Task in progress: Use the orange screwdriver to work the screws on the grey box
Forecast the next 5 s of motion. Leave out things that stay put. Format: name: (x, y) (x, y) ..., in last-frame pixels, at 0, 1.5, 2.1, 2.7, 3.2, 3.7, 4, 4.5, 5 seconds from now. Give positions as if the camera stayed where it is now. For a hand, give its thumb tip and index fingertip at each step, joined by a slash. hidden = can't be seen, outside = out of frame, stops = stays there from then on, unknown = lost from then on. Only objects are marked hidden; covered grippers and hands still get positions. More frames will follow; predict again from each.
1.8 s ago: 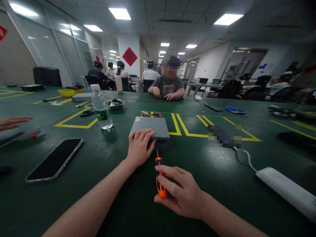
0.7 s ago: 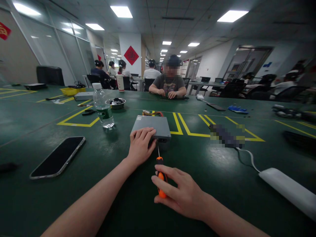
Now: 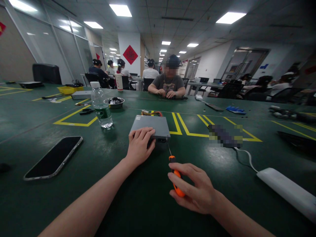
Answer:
orange and black screwdriver: (175, 172) (172, 172) (171, 173) (170, 174) (170, 173) (169, 174) (168, 174) (169, 174) (170, 173)
right hand: (175, 190)/(170, 178) (171, 196)/(169, 178) (171, 196)/(170, 177) (168, 198)/(164, 176) (169, 197)/(164, 178) (165, 198)/(165, 178) (168, 199)/(162, 177) (167, 197)/(161, 175) (169, 196)/(164, 177)

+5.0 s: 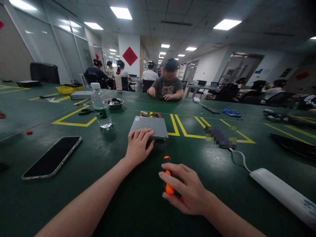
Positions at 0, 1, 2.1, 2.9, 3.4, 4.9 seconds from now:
orange and black screwdriver: (168, 172) (162, 173) (156, 174) (156, 173) stops
right hand: (167, 194)/(162, 176) (159, 194)/(161, 177) (154, 199)/(155, 183) (155, 195)/(149, 181) (156, 191)/(152, 182) (156, 195)/(155, 180)

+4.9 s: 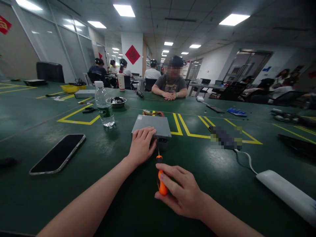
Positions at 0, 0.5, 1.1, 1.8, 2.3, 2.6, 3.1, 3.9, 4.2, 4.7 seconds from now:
right hand: (159, 194)/(158, 179) (157, 196)/(158, 184) (157, 199)/(156, 177) (157, 195)/(155, 178) (157, 196)/(156, 179) (155, 198)/(151, 176) (156, 198)/(151, 178) (156, 202)/(155, 182) (160, 191)/(160, 183) (161, 192)/(162, 181)

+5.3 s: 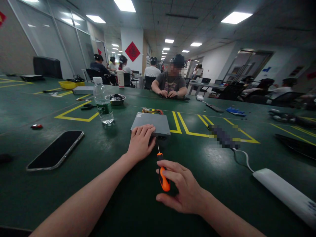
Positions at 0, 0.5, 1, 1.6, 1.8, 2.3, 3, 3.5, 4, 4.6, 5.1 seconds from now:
orange and black screwdriver: (162, 169) (168, 168) (184, 169) (173, 168) (175, 169) (177, 169) (176, 169) (174, 170) (174, 170) (172, 170) (171, 170)
right hand: (161, 194)/(160, 174) (167, 179)/(168, 171) (184, 177)/(184, 172) (174, 190)/(167, 174) (170, 188)/(174, 177) (174, 188)/(175, 175) (176, 202)/(175, 171) (170, 198)/(173, 176) (171, 196)/(174, 173) (171, 193)/(171, 173) (168, 192)/(169, 175)

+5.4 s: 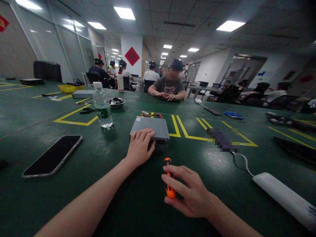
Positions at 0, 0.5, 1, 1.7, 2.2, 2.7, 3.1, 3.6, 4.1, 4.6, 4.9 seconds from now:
orange and black screwdriver: (169, 174) (169, 174) (171, 174) (171, 174) (176, 172) (177, 174) (174, 176) (165, 176) (158, 176) (163, 172) (162, 171)
left hand: (153, 142)/(155, 134) (154, 142)/(155, 134) (153, 142)/(155, 134) (154, 142)/(155, 134) (153, 142)/(155, 134) (153, 142)/(156, 134) (154, 141)/(156, 134) (153, 142)/(156, 134) (153, 142)/(156, 132) (156, 144)/(158, 145) (156, 144)/(160, 143)
right hand: (169, 198)/(164, 180) (168, 198)/(163, 180) (171, 197)/(164, 180) (169, 194)/(171, 180) (173, 198)/(174, 176) (171, 193)/(176, 176) (169, 189)/(166, 179) (162, 188)/(159, 178) (155, 203)/(150, 177) (158, 206)/(158, 171) (156, 196)/(156, 178)

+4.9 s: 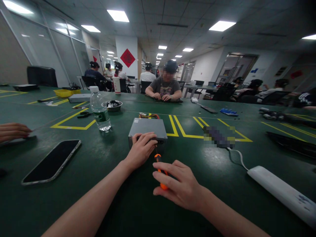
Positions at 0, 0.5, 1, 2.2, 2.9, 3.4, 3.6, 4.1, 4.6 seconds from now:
orange and black screwdriver: (160, 170) (154, 173) (154, 173) (159, 170) (160, 171) stops
left hand: (154, 145)/(158, 143) (152, 142)/(155, 133) stops
right hand: (155, 193)/(155, 177) (149, 199)/(150, 178) (151, 194)/(151, 179) (160, 195)/(157, 174) (158, 195)/(156, 174) (155, 194)/(158, 175) (157, 197)/(154, 171) (155, 203)/(156, 173) (154, 197)/(155, 176)

